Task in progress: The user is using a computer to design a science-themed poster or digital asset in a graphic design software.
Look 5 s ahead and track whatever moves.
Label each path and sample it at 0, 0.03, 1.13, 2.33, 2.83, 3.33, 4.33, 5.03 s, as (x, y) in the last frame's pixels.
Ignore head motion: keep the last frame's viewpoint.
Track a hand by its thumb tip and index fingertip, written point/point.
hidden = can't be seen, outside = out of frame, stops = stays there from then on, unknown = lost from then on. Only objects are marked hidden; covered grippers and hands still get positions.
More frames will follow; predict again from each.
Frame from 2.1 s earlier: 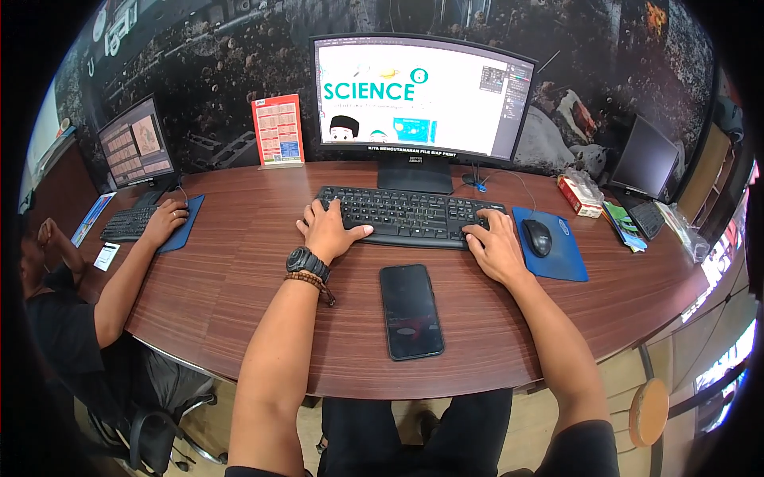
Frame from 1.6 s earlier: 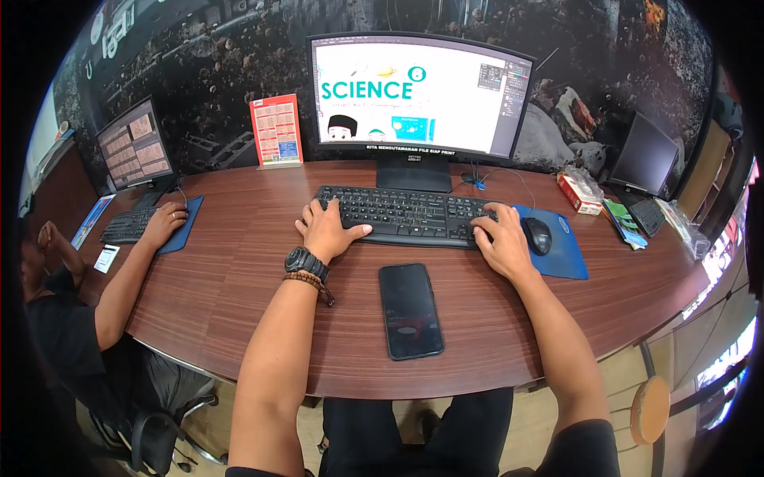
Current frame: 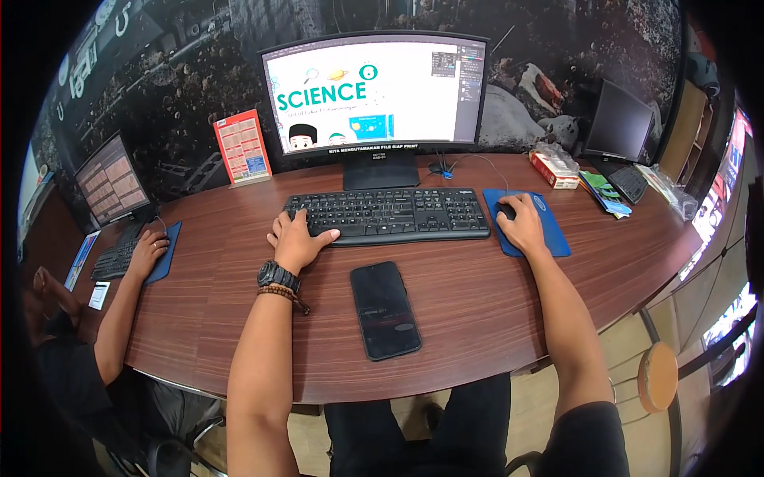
left hand: (336, 235)/(302, 213) (336, 235)/(301, 214) (327, 227)/(301, 225) (339, 225)/(322, 211) (352, 222)/(328, 208) (347, 227)/(326, 214) (341, 223)/(326, 203) (342, 223)/(329, 212)
right hand: (502, 214)/(503, 201) (502, 214)/(503, 201) (500, 213)/(502, 200) (501, 213)/(502, 200) (500, 216)/(500, 203) (499, 217)/(499, 203) (365, 216)/(366, 208) (370, 215)/(378, 199)

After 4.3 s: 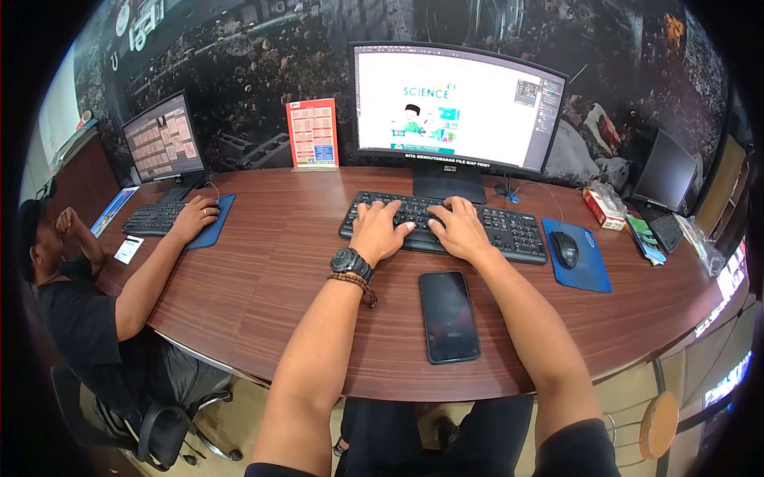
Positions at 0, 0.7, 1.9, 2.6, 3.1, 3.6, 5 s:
left hand: (409, 226)/(396, 204) (409, 226)/(396, 213) (404, 226)/(395, 215) (400, 226)/(393, 216) (400, 227)/(374, 211) (406, 235)/(391, 223) (405, 240)/(390, 218)
right hand: (432, 223)/(432, 215) (438, 223)/(448, 209) (503, 225)/(499, 221) (502, 229)/(500, 223) (480, 231)/(479, 221) (530, 229)/(529, 219) (550, 243)/(552, 231)

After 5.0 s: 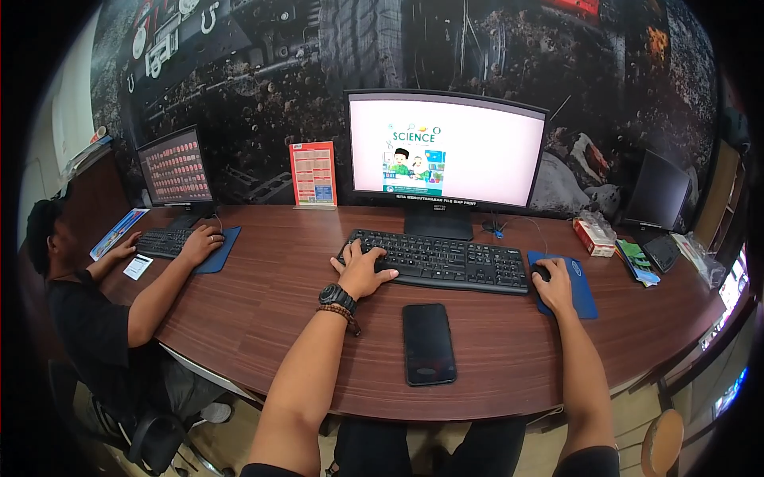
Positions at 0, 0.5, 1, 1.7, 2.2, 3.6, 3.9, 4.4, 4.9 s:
left hand: (396, 276)/(383, 255) (396, 275)/(383, 254) (396, 275)/(383, 254) (396, 273)/(384, 262) (392, 270)/(370, 245) (390, 270)/(364, 245) (391, 269)/(366, 245) (374, 257)/(366, 246) (393, 254)/(366, 243)

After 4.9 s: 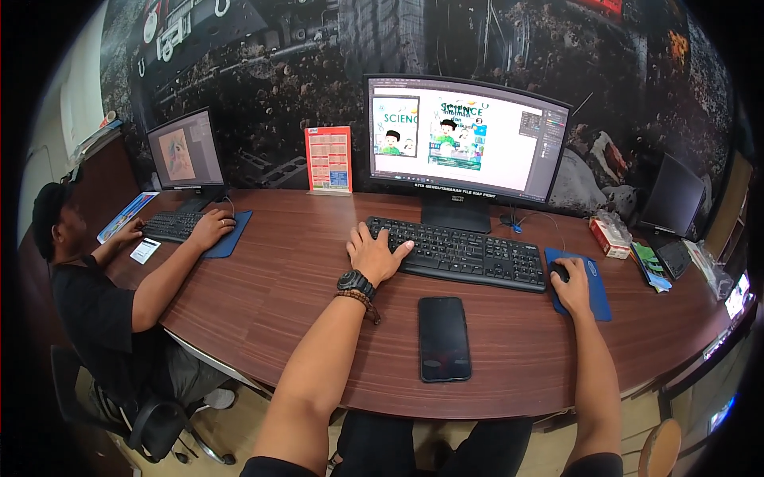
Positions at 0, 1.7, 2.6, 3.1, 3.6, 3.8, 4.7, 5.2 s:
left hand: (409, 244)/(381, 232) (410, 260)/(376, 233) stops

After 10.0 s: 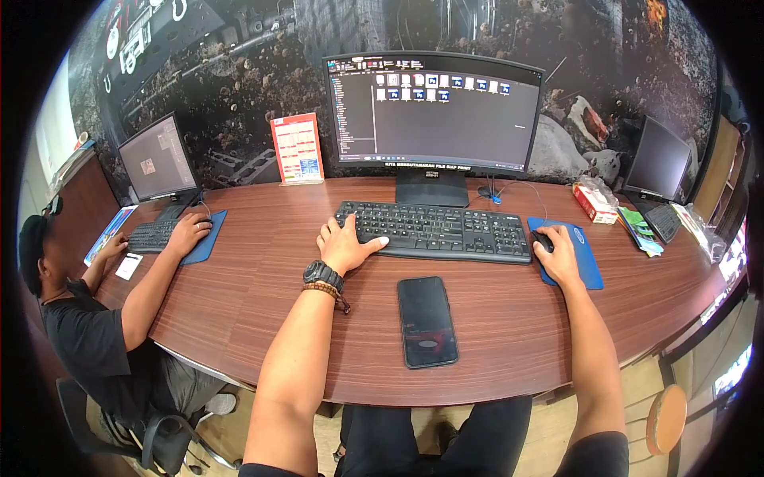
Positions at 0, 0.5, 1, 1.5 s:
right hand: (538, 244)/(541, 231) (538, 247)/(540, 233) (538, 247)/(539, 234) (604, 243)/(608, 225)

